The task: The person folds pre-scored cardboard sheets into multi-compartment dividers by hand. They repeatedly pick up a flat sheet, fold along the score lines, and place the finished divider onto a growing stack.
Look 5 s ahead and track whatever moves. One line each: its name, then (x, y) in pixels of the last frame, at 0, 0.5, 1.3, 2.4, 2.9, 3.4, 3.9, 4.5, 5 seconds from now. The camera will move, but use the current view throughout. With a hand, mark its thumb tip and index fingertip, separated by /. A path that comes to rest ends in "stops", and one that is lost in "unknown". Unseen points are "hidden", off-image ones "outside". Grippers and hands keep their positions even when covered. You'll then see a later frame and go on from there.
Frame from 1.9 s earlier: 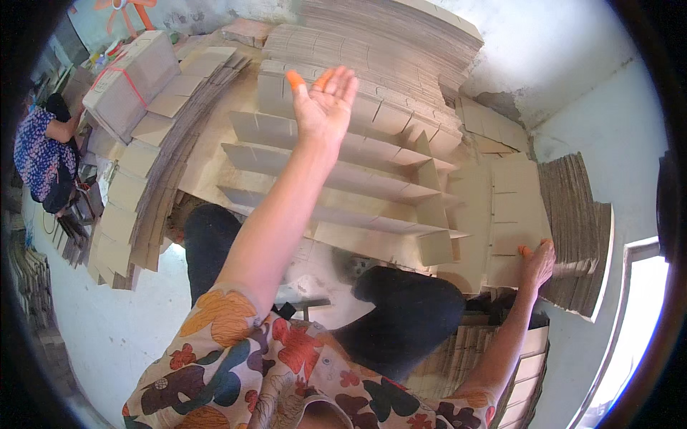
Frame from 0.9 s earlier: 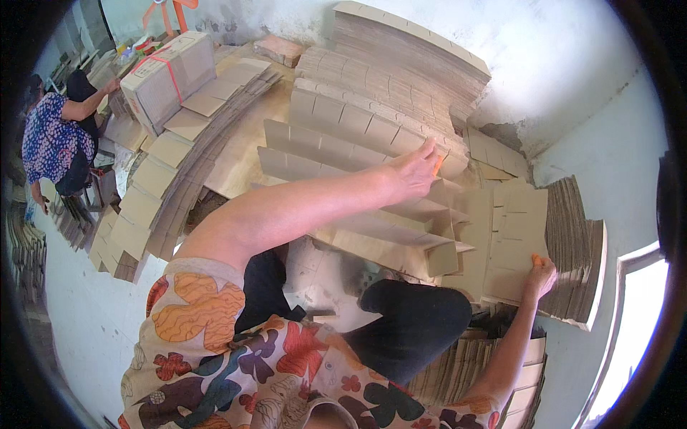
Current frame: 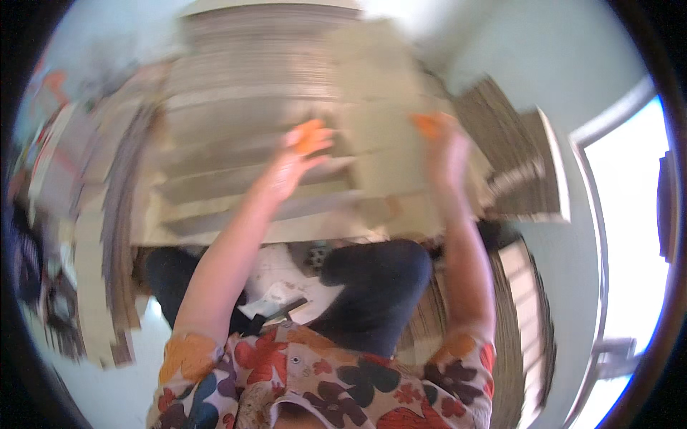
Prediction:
cardboard divider grid: (263, 177) (298, 174) (266, 184) (263, 184) (265, 186) (259, 186) (262, 188) (273, 185) (277, 185)
short slotted cardboard sheet: (381, 118) (222, 102) (348, 143) (327, 152) (314, 160) (317, 158) (321, 164) (318, 170) (321, 175)
left hand: (301, 131)/(319, 124) (251, 144)/(258, 137) (292, 205)/(288, 207) (260, 141)/(263, 141) (258, 144)/(260, 143) (297, 188)/(292, 183) (303, 200)/(294, 201) (302, 201)/(296, 202) (296, 207)/(290, 192)
right hand: (433, 130)/(422, 123) (268, 171)/(261, 149) (380, 187)/(390, 144) (365, 188)/(361, 148) (345, 196)/(336, 155) (346, 196)/(342, 155) (353, 196)/(346, 156) (351, 212)/(345, 195) (449, 170)/(469, 156)

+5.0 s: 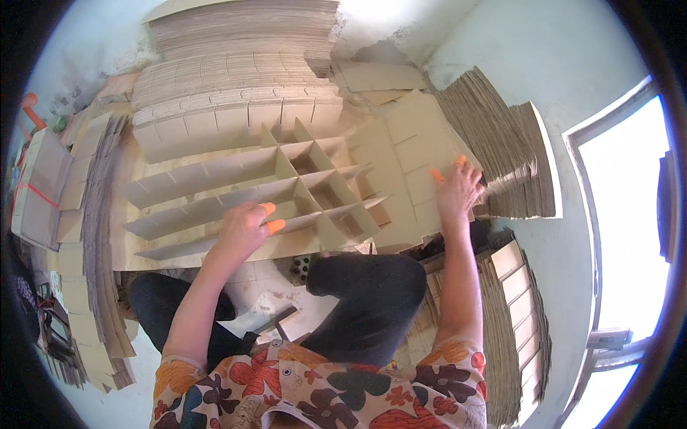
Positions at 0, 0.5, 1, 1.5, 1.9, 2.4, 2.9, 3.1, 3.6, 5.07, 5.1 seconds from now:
cardboard divider grid: (258, 198) (256, 199) (238, 204) (238, 203) (242, 204) (248, 202) (256, 202) (262, 198) (237, 203) (245, 197) (245, 198)
short slotted cardboard sheet: (427, 156) (468, 116) (272, 175) (273, 178) (266, 186) (257, 196) (264, 196) stops
short slotted cardboard sheet: hidden (421, 160) (421, 160) (421, 160) (421, 160) (421, 160) (432, 156) (437, 156) (259, 159) (226, 207) (227, 210)
left hand: (279, 223)/(272, 208) (260, 225)/(251, 207) (248, 234)/(247, 236) (247, 232)/(246, 234) (250, 231)/(253, 231) (250, 228)/(251, 228) (246, 235)/(238, 215) (247, 235)/(239, 215) (220, 241)/(218, 229) (219, 234)/(218, 230) (218, 234)/(217, 229)
right hand: (441, 173)/(462, 158) (476, 150)/(488, 153) (304, 181)/(302, 142) (295, 169)/(289, 133) (285, 185)/(275, 162) (286, 230)/(290, 211) (443, 176)/(463, 165) (455, 174)/(471, 166) (319, 192)/(332, 136) (254, 230)/(250, 208) (255, 225)/(251, 203)

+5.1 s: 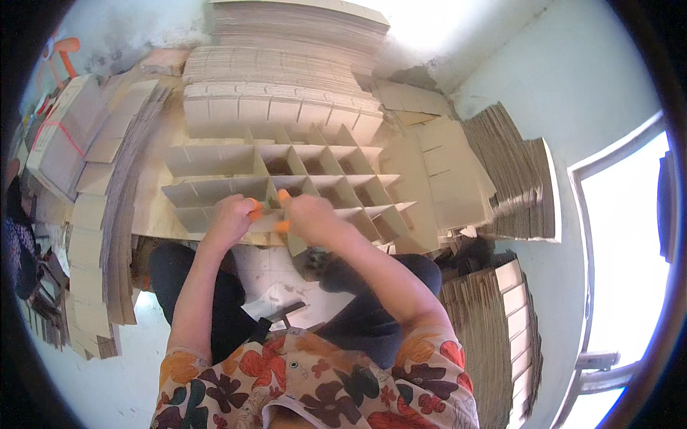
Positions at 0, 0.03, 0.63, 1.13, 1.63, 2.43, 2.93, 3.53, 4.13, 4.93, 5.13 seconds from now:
cardboard divider grid: (288, 184) (287, 185) (294, 191) (290, 191) (259, 190) (269, 194) (265, 186) (268, 187) (271, 190) (272, 190) (271, 185)
short slotted cardboard sheet: (456, 174) (456, 174) (457, 176) (473, 134) (333, 164) (220, 177) (215, 182) (214, 181) (216, 185) stops
short slotted cardboard sheet: hidden hidden hidden hidden (263, 185) (263, 185) (263, 185) (263, 185) (263, 185) (305, 185) (320, 174)
left hand: (256, 214)/(256, 211) (255, 215)/(255, 210) (253, 214)/(253, 205) (254, 217)/(254, 203) (229, 225)/(222, 202) (228, 219)/(227, 217) (225, 218)/(225, 219) (225, 213)/(224, 214) (228, 216)/(228, 214) (229, 215)/(226, 209) (230, 216)/(226, 202)
right hand: (293, 216)/(290, 196) (294, 211)/(292, 191) (464, 196)/(483, 188) (479, 162)/(487, 164) (362, 175)/(366, 175) (264, 195)/(269, 155) (258, 197)/(256, 166) (253, 194)/(253, 166) (249, 208)/(248, 207) (336, 176)/(342, 182) (363, 161)/(364, 161)

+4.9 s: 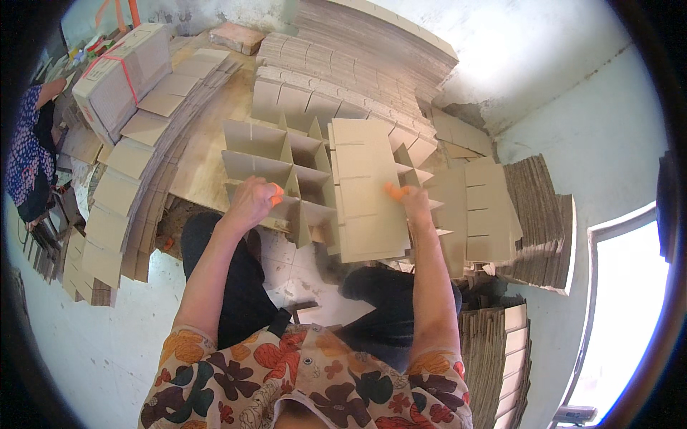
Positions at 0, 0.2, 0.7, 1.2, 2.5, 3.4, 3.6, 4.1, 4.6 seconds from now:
cardboard divider grid: (327, 188) (328, 182) (320, 191) (316, 191) (324, 191) (346, 171) (338, 168) (273, 195) (142, 120)
short slotted cardboard sheet: (370, 190) (387, 183) (254, 155) (231, 155) (252, 163) hidden hidden hidden hidden
short slotted cardboard sheet: hidden (340, 180) (340, 180) (340, 180) (340, 180) (376, 184) (373, 184) (396, 178) (459, 162)
left hand: (278, 201)/(278, 194) (281, 202)/(281, 187) (250, 197)/(249, 186) (251, 193)/(249, 194) (249, 191)/(249, 180) (296, 160)/(323, 123) (304, 153)/(309, 138) (288, 177)/(284, 175) (143, 141)/(139, 114)
right hand: (388, 189)/(391, 196) (416, 181)/(415, 181) (313, 153)/(327, 128) (286, 143)/(292, 140) (259, 180)/(258, 175) (365, 213)/(379, 186) (372, 208)/(383, 183) (428, 187)/(426, 188) (477, 182)/(467, 175)

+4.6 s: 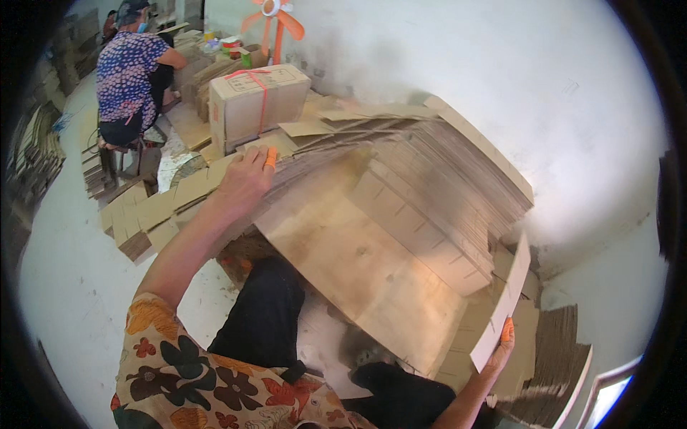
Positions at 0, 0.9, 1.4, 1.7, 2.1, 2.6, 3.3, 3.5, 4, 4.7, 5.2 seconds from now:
cardboard divider grid: (274, 161) (289, 167) stops
short slotted cardboard sheet: (502, 302) (466, 264) (519, 290) (519, 272) (525, 269) (513, 271) (506, 279) (510, 278) (510, 281) (505, 278) (510, 279)
long slotted cardboard strip: hidden hidden (426, 240) (423, 239) (426, 241) (436, 264) (429, 285) (429, 283) (414, 290) (428, 308) (431, 307)
long slotted cardboard strip: hidden hidden hidden hidden hidden (464, 244) (464, 244) (464, 244) (464, 244) (442, 242) (445, 243)
left hand: (264, 175)/(272, 153) (439, 278)/(437, 278) (456, 260)/(463, 245) (454, 267)/(462, 255) (458, 263)/(461, 263) (461, 299)/(467, 298) (448, 265)/(461, 257) (452, 263)/(463, 256) (441, 312)/(449, 304) (457, 265)/(464, 257) (459, 262)/(466, 260)
right hand: (511, 322)/(505, 314) (459, 313)/(473, 296) (488, 331)/(512, 325) (480, 312)/(507, 303) (485, 306)/(513, 299) (472, 313)/(488, 304) (463, 323)/(483, 313) (459, 316)/(484, 307) (463, 326)/(486, 317) (457, 330)/(484, 316) (462, 330)/(490, 318)

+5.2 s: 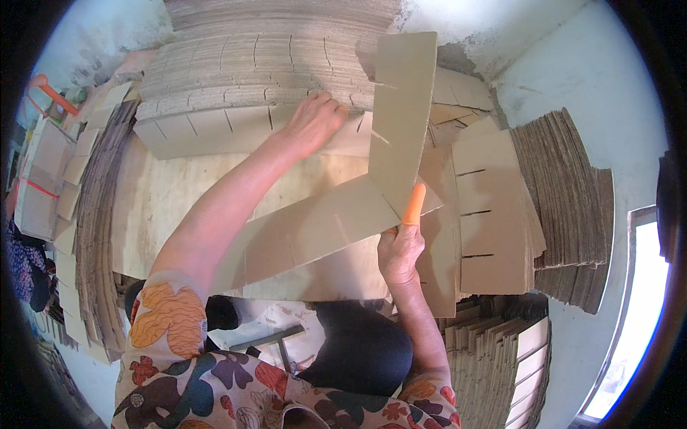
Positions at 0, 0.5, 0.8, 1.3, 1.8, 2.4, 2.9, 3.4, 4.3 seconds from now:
short slotted cardboard sheet: (401, 120) (397, 119) (390, 131) (383, 145) (386, 145) (385, 145) (385, 166) (384, 215) (376, 235)
long slotted cardboard strip: (306, 231) (302, 232) (306, 237) (301, 248) (299, 249) (301, 247) (298, 262) (284, 284) (286, 288)
long slotted cardboard strip: (249, 131) (252, 132) (265, 151) (296, 205) (293, 206) (297, 204) (294, 218) (287, 241) (261, 242)
long slotted cardboard strip: hidden hidden (248, 125) (244, 129) (249, 129) (263, 128) (266, 145) (268, 171) (246, 202)
left hand: (332, 122)/(340, 112) (340, 131)/(346, 126) (351, 158)/(360, 151) (336, 122)/(335, 101) (334, 116)/(333, 113) (334, 114)/(336, 110) (336, 132)/(344, 125) (346, 169)/(348, 165) (270, 298)/(260, 264)
right hand: (393, 220)/(423, 188) (390, 221)/(419, 185) (387, 228)/(408, 190) (386, 246)/(404, 210) (385, 247)/(404, 214) (388, 243)/(405, 209) (394, 262)/(409, 218) (404, 281)/(406, 237) (494, 251)/(521, 245)

